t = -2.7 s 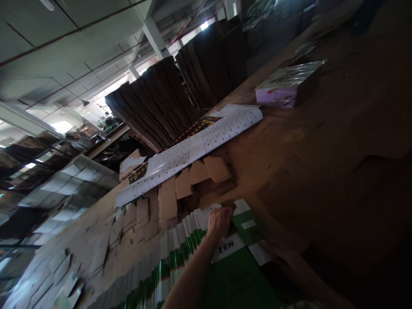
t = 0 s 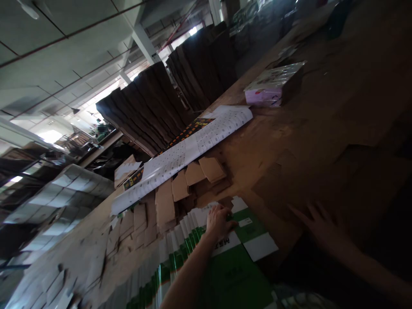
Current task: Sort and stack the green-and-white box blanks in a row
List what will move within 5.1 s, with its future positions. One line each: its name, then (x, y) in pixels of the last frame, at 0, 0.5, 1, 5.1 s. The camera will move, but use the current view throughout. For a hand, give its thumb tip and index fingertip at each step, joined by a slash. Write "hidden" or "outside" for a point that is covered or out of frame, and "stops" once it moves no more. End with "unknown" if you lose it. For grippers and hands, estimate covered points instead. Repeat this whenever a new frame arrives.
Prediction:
green-and-white box blank: (255, 233) (250, 252) (233, 266) hidden
left hand: (236, 221)/(233, 217) (227, 204)/(221, 191) (226, 207)/(230, 207) (237, 210)/(238, 210)
right hand: (307, 222)/(289, 205) (256, 236)/(247, 230) (278, 236)/(275, 239) unknown

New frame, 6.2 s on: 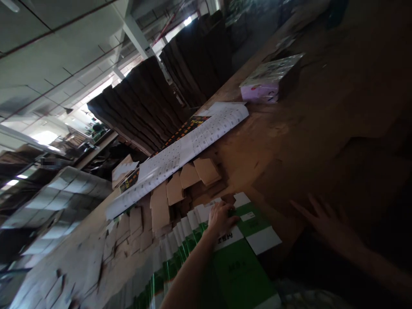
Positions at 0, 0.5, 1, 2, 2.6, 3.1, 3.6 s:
green-and-white box blank: (257, 228) (265, 236) (240, 262) (231, 252) hidden hidden hidden
green-and-white box blank: hidden hidden hidden (256, 228) (241, 221) (241, 252) (238, 258)
green-and-white box blank: hidden hidden hidden hidden hidden (276, 209) (256, 222)
left hand: (238, 218)/(235, 211) (224, 195)/(216, 185) (232, 209)/(234, 207) (239, 219)/(235, 209) (224, 195)/(215, 182) (233, 205)/(237, 207) (240, 213)/(237, 205)
right hand: (305, 223)/(290, 204) (274, 214)/(262, 203) unknown

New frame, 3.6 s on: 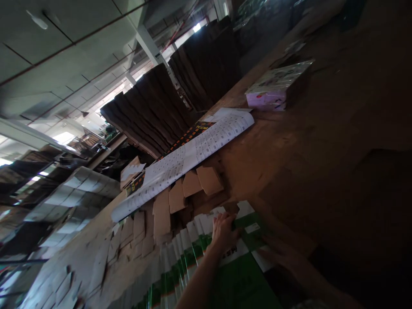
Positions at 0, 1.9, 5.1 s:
green-and-white box blank: (256, 240) (247, 277) hidden
left hand: (240, 228)/(238, 218) (244, 224)/(242, 215) (251, 230)/(243, 216)

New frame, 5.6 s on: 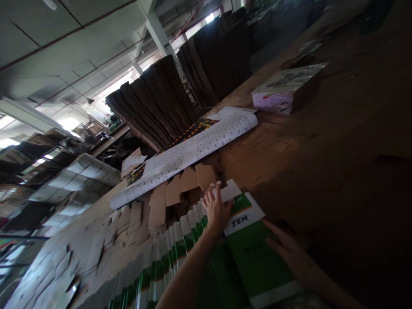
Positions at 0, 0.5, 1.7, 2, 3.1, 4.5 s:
green-and-white box blank: (256, 249) (232, 264) hidden hidden hidden hidden
green-and-white box blank: hidden (279, 220) (275, 229) (246, 255) (236, 265) hidden
green-and-white box blank: hidden hidden hidden hidden (256, 231) (240, 261)
left hand: (230, 200)/(223, 186) (230, 210)/(233, 209) unknown

